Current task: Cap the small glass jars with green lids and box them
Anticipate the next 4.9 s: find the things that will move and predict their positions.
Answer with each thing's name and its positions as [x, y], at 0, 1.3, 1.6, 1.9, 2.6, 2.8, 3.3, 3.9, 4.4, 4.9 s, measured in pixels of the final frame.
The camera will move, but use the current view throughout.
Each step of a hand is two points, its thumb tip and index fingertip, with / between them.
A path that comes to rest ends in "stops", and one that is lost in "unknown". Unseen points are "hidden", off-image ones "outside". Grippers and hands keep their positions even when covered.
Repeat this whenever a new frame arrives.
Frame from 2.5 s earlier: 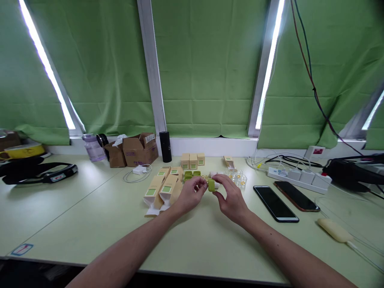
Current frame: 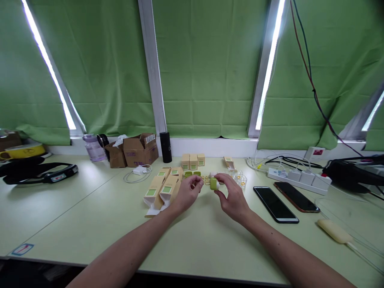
left hand: [192, 182]/[189, 186] [196, 190]/[198, 180] [196, 190]/[198, 180] [195, 189]/[198, 179] [195, 189]/[198, 179] [195, 189]/[198, 179] [196, 189]/[199, 179] [194, 181]/[192, 180] [195, 179]/[192, 188] [195, 192]/[195, 174]
right hand: [205, 190]/[201, 178] [204, 191]/[195, 184] [204, 190]/[195, 184] [204, 190]/[196, 185] [204, 189]/[194, 186] [203, 190]/[194, 186] [203, 190]/[194, 184] [204, 191]/[199, 177] [203, 191]/[198, 180] [204, 186]/[202, 179]

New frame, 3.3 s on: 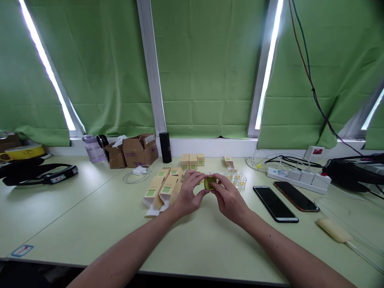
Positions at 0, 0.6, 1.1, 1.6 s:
left hand: [195, 189]/[198, 179] [194, 181]/[191, 180] [194, 179]/[191, 188] [195, 192]/[195, 174]
right hand: [203, 190]/[193, 184] [203, 191]/[198, 177] [202, 191]/[197, 180] [204, 186]/[201, 179]

